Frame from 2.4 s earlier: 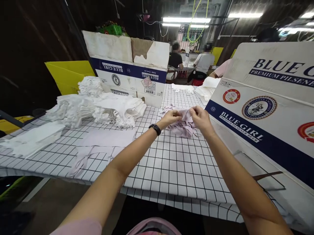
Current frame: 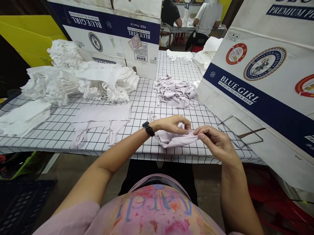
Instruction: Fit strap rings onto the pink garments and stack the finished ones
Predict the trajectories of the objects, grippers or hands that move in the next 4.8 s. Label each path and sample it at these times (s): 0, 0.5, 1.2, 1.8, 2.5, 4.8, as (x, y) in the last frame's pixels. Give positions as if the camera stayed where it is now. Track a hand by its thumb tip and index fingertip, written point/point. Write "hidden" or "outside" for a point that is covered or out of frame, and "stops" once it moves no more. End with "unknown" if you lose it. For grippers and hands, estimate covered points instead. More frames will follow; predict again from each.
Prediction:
pale pink camisole with straps: (177, 138) (180, 131) (176, 136) (175, 134) (187, 126) (177, 152)
left hand: (190, 135)/(189, 134) (188, 120)/(189, 122) (187, 129)/(186, 125) (185, 125)/(183, 123) (161, 125)/(157, 119) (135, 124)/(136, 121)
right hand: (199, 134)/(197, 137) (195, 129)/(193, 123) (193, 128)/(190, 124) (192, 126)/(193, 126) (231, 108)/(231, 110) (208, 136)/(210, 132)

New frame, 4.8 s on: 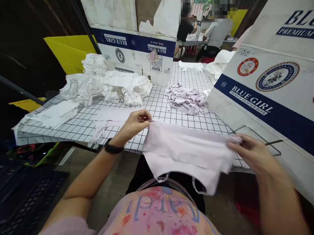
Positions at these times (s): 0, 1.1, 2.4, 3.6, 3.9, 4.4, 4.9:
pale pink camisole with straps: (186, 153) (179, 131) (179, 130) (182, 130) (183, 127) stops
left hand: (150, 124)/(151, 122) (194, 132)/(198, 128) (205, 147)/(207, 132) (195, 127)/(197, 125) (185, 135)/(186, 134) (188, 132)/(187, 134) (190, 132)/(189, 133)
right hand: (218, 141)/(221, 138) (205, 127)/(204, 122) (222, 201)/(218, 187) (214, 167)/(211, 164) (200, 148)/(198, 149) (194, 135)/(193, 138) (190, 133)/(190, 137)

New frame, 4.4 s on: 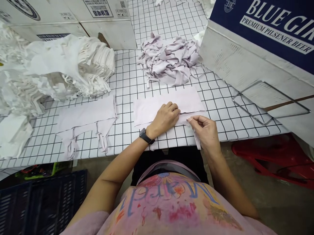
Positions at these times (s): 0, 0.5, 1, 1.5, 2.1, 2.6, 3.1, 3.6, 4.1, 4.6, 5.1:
pale pink camisole with straps: (169, 110) (169, 107) (166, 110) (166, 110) (165, 109) (165, 109) (165, 109) (167, 109) (169, 110) (173, 110) (167, 117)
left hand: (180, 113)/(179, 115) (181, 111)/(181, 113) (182, 112)/(179, 117) (181, 112)/(179, 118) (181, 111)/(178, 119) (179, 110)/(177, 119) (180, 110)/(177, 118) (181, 112)/(179, 118) (177, 124)/(179, 111) (151, 118)/(150, 105) (162, 138)/(161, 121)
right hand: (187, 118)/(187, 122) (182, 114)/(182, 119) (180, 114)/(185, 121) (182, 115)/(186, 120) (184, 115)/(190, 119) (184, 113)/(188, 118) (182, 114)/(184, 121) (197, 137)/(198, 141) (203, 153)/(204, 154) (156, 156)/(157, 151) (165, 175)/(165, 179)

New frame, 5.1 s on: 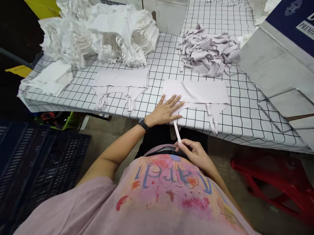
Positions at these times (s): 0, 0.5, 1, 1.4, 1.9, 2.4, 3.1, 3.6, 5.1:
pale pink camisole with straps: (195, 97) (196, 98) (195, 96) (194, 94) (195, 91) (195, 90) (195, 92) (196, 92) (198, 92)
left hand: (181, 116)/(184, 102) (181, 116)/(184, 102) (180, 113)/(182, 110) (189, 123)/(189, 124) (184, 117)/(182, 121) (183, 113)/(181, 116) (180, 99)/(179, 102) (179, 96)/(180, 97) (182, 99)/(181, 102)
right hand: (178, 143)/(175, 149) (201, 159)/(195, 157) (198, 128)/(195, 128) (187, 124)/(185, 130) (185, 121)/(181, 125) (184, 115)/(182, 120) (196, 95)/(194, 100) (187, 98)/(187, 105) (181, 97)/(185, 105)

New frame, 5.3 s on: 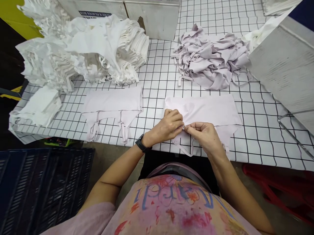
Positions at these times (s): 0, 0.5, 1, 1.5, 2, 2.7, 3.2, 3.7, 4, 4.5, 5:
left hand: (184, 125)/(182, 128) (183, 125)/(180, 131) (184, 126)/(182, 128) (181, 126)/(181, 129) (183, 125)/(183, 128) (183, 126)/(182, 129) (181, 126)/(181, 130) (180, 125)/(182, 128) (180, 124)/(182, 128) (181, 127)/(183, 130) (169, 116)/(175, 115)
right hand: (183, 126)/(187, 132) (186, 125)/(189, 132) (183, 127)/(190, 134) (182, 127)/(189, 135) (180, 127)/(186, 132) (182, 128)/(189, 135) (181, 129)/(185, 133) (184, 127)/(193, 136) (185, 126)/(191, 134) (187, 125)/(190, 131) (216, 108)/(212, 107)

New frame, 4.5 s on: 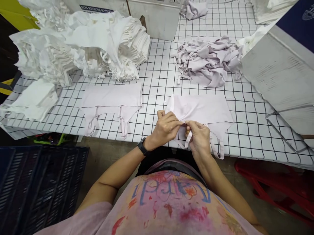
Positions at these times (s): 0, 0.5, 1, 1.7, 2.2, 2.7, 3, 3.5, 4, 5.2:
pale pink camisole with straps: (198, 114) (195, 115) (194, 115) (200, 121) (206, 128) (215, 123) (217, 106) (235, 66) (236, 57) (209, 110)
left hand: (180, 122)/(182, 125) (169, 112)/(174, 110) (194, 98)/(188, 99) (202, 107)/(192, 111) (202, 109)/(185, 118) (167, 110)/(158, 103) (156, 88)/(152, 82) (149, 6)/outside (130, 7)/outside (154, 87)/(157, 81)
right hand: (186, 120)/(188, 126) (213, 104)/(209, 103) (196, 99)/(192, 103) (203, 112)/(206, 117) (217, 119)/(218, 121) (267, 111)/(285, 111) outside/(305, 95) outside outside (283, 98)/(284, 85)

